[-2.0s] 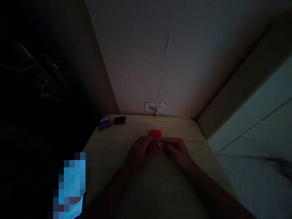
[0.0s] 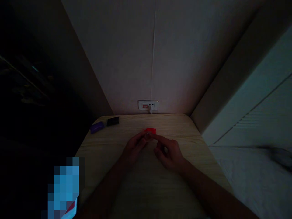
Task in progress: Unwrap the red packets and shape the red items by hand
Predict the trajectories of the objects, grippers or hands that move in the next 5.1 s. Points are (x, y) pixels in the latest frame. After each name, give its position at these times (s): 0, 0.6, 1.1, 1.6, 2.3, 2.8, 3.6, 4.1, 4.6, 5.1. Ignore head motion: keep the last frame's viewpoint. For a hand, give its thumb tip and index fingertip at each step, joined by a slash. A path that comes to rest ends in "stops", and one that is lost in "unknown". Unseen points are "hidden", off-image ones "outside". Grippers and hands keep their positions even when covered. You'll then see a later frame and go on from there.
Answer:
dark red clay packet in clear wrapper: (144, 139) (143, 145) (142, 143) (145, 145) (145, 143) (144, 142) (145, 143) (145, 142) (143, 144) (145, 146)
left hand: (146, 138)/(151, 131) (150, 148)/(150, 137) (149, 146)/(150, 135) (154, 149)/(152, 135) (151, 147)/(150, 135) (151, 144)/(149, 134) (148, 141)/(151, 136) (147, 141)/(149, 136) (148, 137)/(148, 139) (147, 136)/(146, 145)
right hand: (155, 150)/(148, 136) (154, 151)/(147, 138) (153, 154)/(146, 139) (151, 150)/(147, 139) (155, 143)/(147, 139) (155, 146)/(149, 138) (151, 142)/(154, 144) (150, 144)/(151, 146) (150, 144)/(153, 144) (151, 144)/(150, 145)

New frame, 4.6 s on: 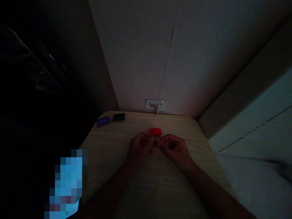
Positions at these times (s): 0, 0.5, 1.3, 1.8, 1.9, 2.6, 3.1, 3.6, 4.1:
dark red clay packet in clear wrapper: (149, 143) (151, 146) (149, 146) (149, 145) (150, 144) (153, 147) (151, 152) (151, 150) (151, 156)
left hand: (155, 137)/(153, 139) (153, 136)/(152, 145) (150, 133)/(148, 143) (149, 132)/(148, 143) (150, 132)/(148, 143) (160, 154)/(159, 146) (158, 159)/(153, 159) (156, 154)/(150, 154) (161, 163)/(158, 164)
right hand: (157, 144)/(159, 144) (158, 144)/(155, 145) (159, 151)/(152, 146) (158, 152)/(152, 147) (158, 152)/(151, 144) (159, 152)/(153, 151) (156, 162)/(149, 156) (156, 158)/(151, 154) (157, 172)/(148, 162)

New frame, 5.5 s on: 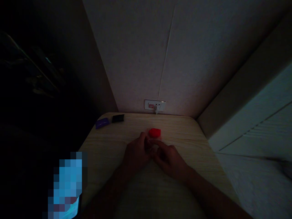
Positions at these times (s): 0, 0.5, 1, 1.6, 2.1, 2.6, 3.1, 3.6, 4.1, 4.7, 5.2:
dark red clay packet in clear wrapper: (149, 145) (149, 146) (150, 150) (150, 153) (154, 142) (147, 148) (145, 147) (145, 147) (144, 144) (152, 143) (154, 145)
left hand: (151, 149)/(148, 143) (149, 148)/(149, 138) (153, 155)/(148, 154) (157, 158)/(157, 152) (153, 138)/(155, 139) (151, 137)/(151, 142) (147, 134)/(146, 144) (146, 134)/(145, 143) (144, 135)/(144, 141) (157, 145)/(156, 136) (159, 145)/(159, 143)
right hand: (153, 155)/(148, 143) (155, 154)/(150, 141) (155, 162)/(150, 158) (154, 170)/(145, 163) (160, 147)/(154, 137) (156, 161)/(150, 147) (156, 159)/(148, 148) (152, 165)/(144, 149) (149, 157)/(144, 151) (158, 142)/(156, 143) (157, 142)/(160, 147)

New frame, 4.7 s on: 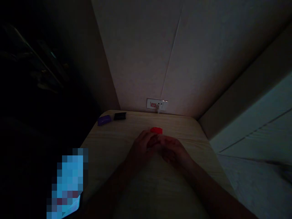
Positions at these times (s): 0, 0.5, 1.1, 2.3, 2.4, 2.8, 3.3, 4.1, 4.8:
dark red clay packet in clear wrapper: (154, 142) (156, 144) (154, 144) (151, 147) (151, 147) (155, 135) (156, 143) (157, 148) (154, 143)
left hand: (159, 144)/(158, 135) (161, 144)/(161, 142) (153, 135)/(153, 145) (148, 134)/(148, 141) (147, 134)/(148, 139) (149, 131)/(151, 131) (161, 149)/(158, 131) (165, 154)/(158, 149) (160, 142)/(160, 141)
right hand: (161, 140)/(158, 142) (160, 141)/(162, 146) (156, 145)/(161, 150) (157, 153)/(153, 146) (156, 155)/(153, 149) (160, 143)/(158, 137) (168, 143)/(161, 141) (159, 146)/(158, 144) (162, 140)/(162, 140)

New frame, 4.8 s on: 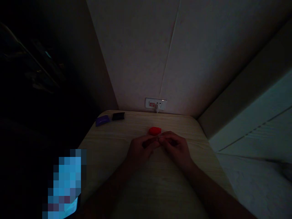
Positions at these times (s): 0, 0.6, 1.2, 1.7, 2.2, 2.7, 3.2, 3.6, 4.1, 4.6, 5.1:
dark red clay packet in clear wrapper: (152, 143) (153, 143) (154, 140) (154, 143) (156, 145) (153, 146) (154, 142) (155, 147) (157, 150) (155, 146) (153, 145)
left hand: (159, 142)/(158, 141) (155, 140)/(156, 136) (152, 136)/(153, 139) (157, 139)/(158, 137) (156, 138)/(156, 140) (155, 139)/(154, 141) (155, 139)/(158, 136) (155, 139)/(158, 138) (156, 141)/(156, 143) (153, 136)/(152, 137) (160, 143)/(160, 144)
right hand: (160, 140)/(160, 140) (154, 145)/(153, 143) (157, 143)/(155, 141) (160, 138)/(155, 141) (161, 140)/(160, 138) (160, 143)/(160, 146) (157, 143)/(154, 140) (159, 145)/(158, 143) (161, 140)/(159, 148) (160, 136)/(162, 140) (159, 140)/(157, 142)

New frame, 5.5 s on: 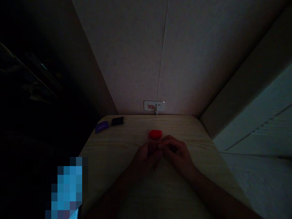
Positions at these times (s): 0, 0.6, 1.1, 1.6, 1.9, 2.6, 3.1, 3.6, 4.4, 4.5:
dark red clay packet in clear wrapper: (154, 148) (153, 150) (152, 150) (152, 149) (152, 149) (153, 150) (151, 150) (150, 148) (148, 147) (146, 146)
left hand: (163, 150)/(161, 150) (164, 150)/(158, 151) (163, 150)/(160, 151) (162, 149)/(157, 150) (161, 151)/(158, 150) (158, 149)/(157, 155) (157, 148)/(152, 157) (154, 141)/(154, 149) (153, 141)/(151, 150) (151, 139)/(151, 147)
right hand: (160, 146)/(160, 150) (161, 146)/(157, 140) (159, 147)/(153, 146) (160, 144)/(161, 149) (160, 145)/(159, 145) (161, 144)/(159, 148) (160, 144)/(160, 150) (159, 145)/(159, 147) (166, 147)/(167, 149) (165, 144)/(165, 147)

